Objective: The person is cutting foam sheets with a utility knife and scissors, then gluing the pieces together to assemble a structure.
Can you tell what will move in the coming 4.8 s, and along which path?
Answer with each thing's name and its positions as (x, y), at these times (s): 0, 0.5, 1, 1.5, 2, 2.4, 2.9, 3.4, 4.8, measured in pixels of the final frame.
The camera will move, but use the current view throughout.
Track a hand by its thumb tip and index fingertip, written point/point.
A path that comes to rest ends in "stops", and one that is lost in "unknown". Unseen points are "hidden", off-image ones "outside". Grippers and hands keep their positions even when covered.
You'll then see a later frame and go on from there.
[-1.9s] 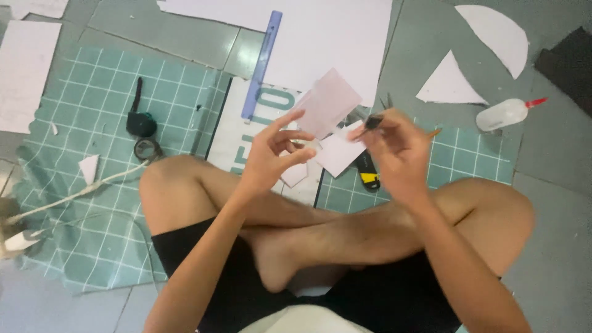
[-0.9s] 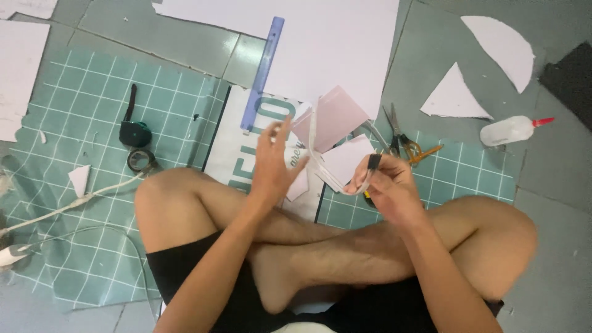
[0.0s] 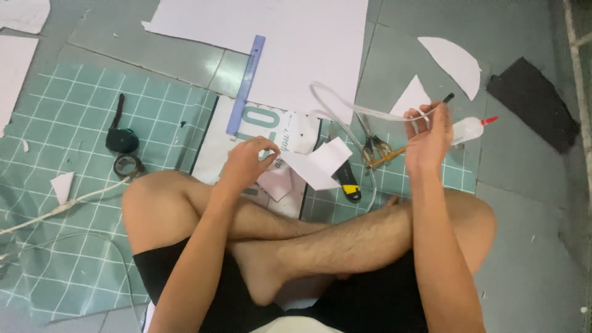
thin white foam strip with black taped end: (335, 95) (325, 145) (304, 141) (299, 142) (297, 137) (299, 134) (318, 112) (324, 113) (299, 125)
stack of rectangular foam sheets: (310, 169) (318, 161) (314, 165) (293, 179) (289, 175) (304, 163) (320, 141) (312, 135) (341, 133)
left hand: (273, 158)/(278, 153) (285, 160)/(287, 152) (281, 161)/(291, 152) (277, 151)/(269, 142) (270, 156)/(265, 142) (278, 144)/(276, 138) (292, 136)/(285, 132) (283, 131)/(279, 128) (277, 157)/(273, 154)
right hand: (445, 106)/(436, 106) (408, 109)/(398, 110) (387, 112)/(379, 114) (372, 114)/(370, 119) (380, 113)/(378, 118) (387, 111)/(383, 116) (414, 109)/(409, 113) (402, 107)/(391, 105) (369, 116)/(372, 129)

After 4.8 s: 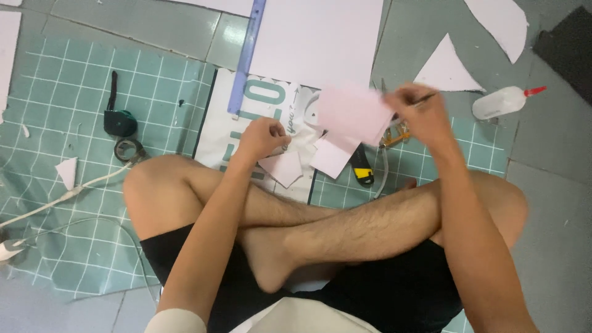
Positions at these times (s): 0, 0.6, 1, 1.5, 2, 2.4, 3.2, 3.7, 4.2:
thin white foam strip with black taped end: (308, 107) (322, 135) (334, 145) (327, 147) (325, 158) (330, 161) (339, 175) (343, 188) (321, 172)
stack of rectangular foam sheets: (354, 115) (409, 47) (455, 43) (402, 55) (388, 93) (417, 89) (386, 122) (274, 124) (277, 92)
left hand: (286, 142)/(282, 139) (310, 166)/(313, 149) (324, 185)/(324, 155) (277, 137)/(274, 125) (295, 134)/(288, 117) (282, 135)/(287, 111) (371, 131)/(371, 86) (249, 133)/(249, 126) (261, 115)/(254, 100)
right hand: (387, 94)/(391, 108) (462, 55)/(459, 70) (502, 55)/(498, 71) (458, 59)/(460, 63) (431, 66)/(443, 82) (476, 68)/(476, 81) (428, 91)/(434, 98) (464, 84)/(447, 108) (392, 101)/(387, 101)

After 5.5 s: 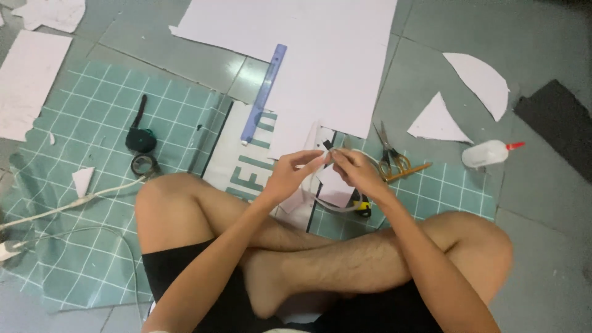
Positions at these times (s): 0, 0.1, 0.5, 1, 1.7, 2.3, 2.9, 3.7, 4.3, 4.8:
thin white foam strip with black taped end: (319, 202) (326, 203) (334, 203) (334, 203) (338, 204) (334, 203) (343, 204) (338, 198) (430, 188) (413, 183)
black and yellow utility knife: (362, 205) (362, 205) (362, 205) (362, 205) (362, 205) (362, 205) (362, 205) (362, 205) (391, 210) (397, 201)
small overlapping foam rectangles: (335, 188) (335, 188) (335, 188) (335, 188) (335, 188) (335, 188) (335, 188) (335, 188) (335, 188) (371, 176)
left hand: (323, 159)/(322, 153) (326, 159)/(325, 153) (320, 153)/(317, 152) (316, 149)/(312, 146) (332, 166)/(327, 156) (328, 174)/(325, 163) (328, 176)/(328, 164) (325, 172)/(324, 151) (375, 219)/(399, 212) (390, 212)/(401, 208)
right hand: (335, 150)/(326, 160) (335, 154)/(326, 165) (334, 159)/(325, 161) (335, 157)/(329, 158) (335, 164)/(330, 155) (329, 166)/(329, 165) (333, 168)/(336, 166) (352, 150)/(354, 157) outside (591, 151)/(577, 142)

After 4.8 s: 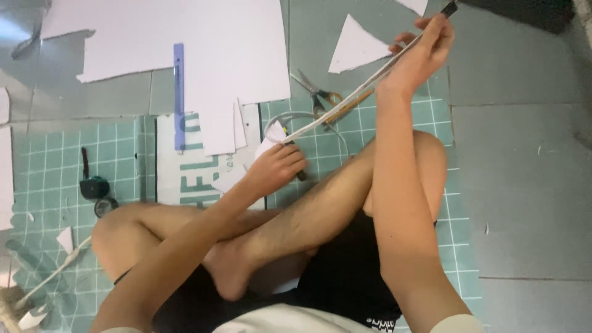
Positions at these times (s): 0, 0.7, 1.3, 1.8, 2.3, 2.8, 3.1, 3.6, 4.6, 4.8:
thin white foam strip with black taped end: (301, 132) (272, 118) (244, 144) (227, 150) (230, 152) (228, 151) (227, 153) (230, 153) (216, 144) (213, 142)
black and yellow utility knife: (294, 155) (228, 159) (175, 153) (178, 151) (173, 152) (174, 152) (177, 156) (165, 158) (159, 166) (159, 166)
small overlapping foam rectangles: (270, 141) (258, 122) (250, 128) stops
left hand: (296, 168)/(304, 160) (224, 172)/(221, 150) (202, 170)/(203, 154) (190, 150)/(212, 169) (186, 150)/(206, 168) (188, 151)/(206, 165) (195, 153)/(208, 163) (191, 164)/(201, 170) (190, 143)/(190, 137) (213, 152)/(213, 150)
right hand: (443, 22)/(433, 18) (407, 27)/(404, 24) (274, 69)/(275, 71) (222, 111)/(227, 117) (229, 114)/(232, 119) (225, 117)/(231, 120) (222, 117)/(227, 121) (235, 118)/(235, 117) (260, 81)/(266, 85) (236, 128)/(239, 122)

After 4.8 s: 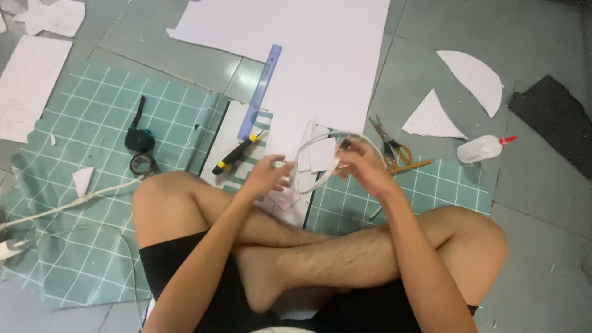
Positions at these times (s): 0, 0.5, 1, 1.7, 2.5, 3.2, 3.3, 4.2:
thin white foam strip with black taped end: (299, 155) (292, 123) (299, 111) (311, 114) (301, 48) (323, 27) (324, 26) (324, 31)
left hand: (293, 164)/(282, 159) (273, 144)/(270, 147) (277, 139)/(268, 139) (289, 189)/(283, 168) (281, 73)/(276, 74) (309, 71)/(304, 60) (316, 84)/(315, 76) (323, 103)/(325, 99)
right hand: (338, 155)/(339, 150) (332, 195)/(333, 190) (362, 169)/(373, 170) (375, 147)/(374, 150) (378, 103)/(380, 104) (366, 88)/(379, 76) (369, 85)/(370, 71) (349, 111)/(351, 108)

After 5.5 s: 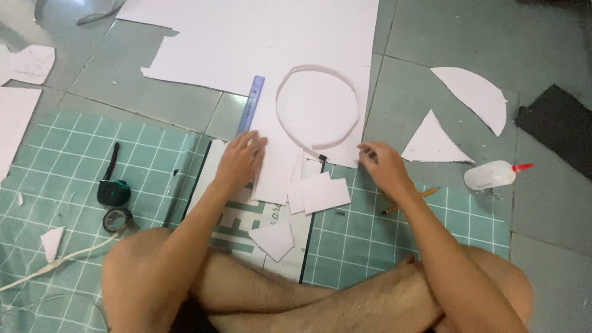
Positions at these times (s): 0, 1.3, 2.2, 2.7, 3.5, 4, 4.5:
thin white foam strip with black taped end: (310, 68) (310, 68) (310, 68) (310, 68) (324, 68) stops
left hand: (264, 151)/(266, 142) (273, 161)/(270, 146) (304, 175)/(311, 160) (319, 158)/(317, 136) (320, 157)/(323, 143) stops
right hand: (360, 154)/(360, 147) (360, 174)/(364, 160) (342, 172)/(345, 154) (343, 160)/(345, 146) (347, 155)/(336, 139) (352, 155)/(339, 140) (351, 159)/(338, 140)

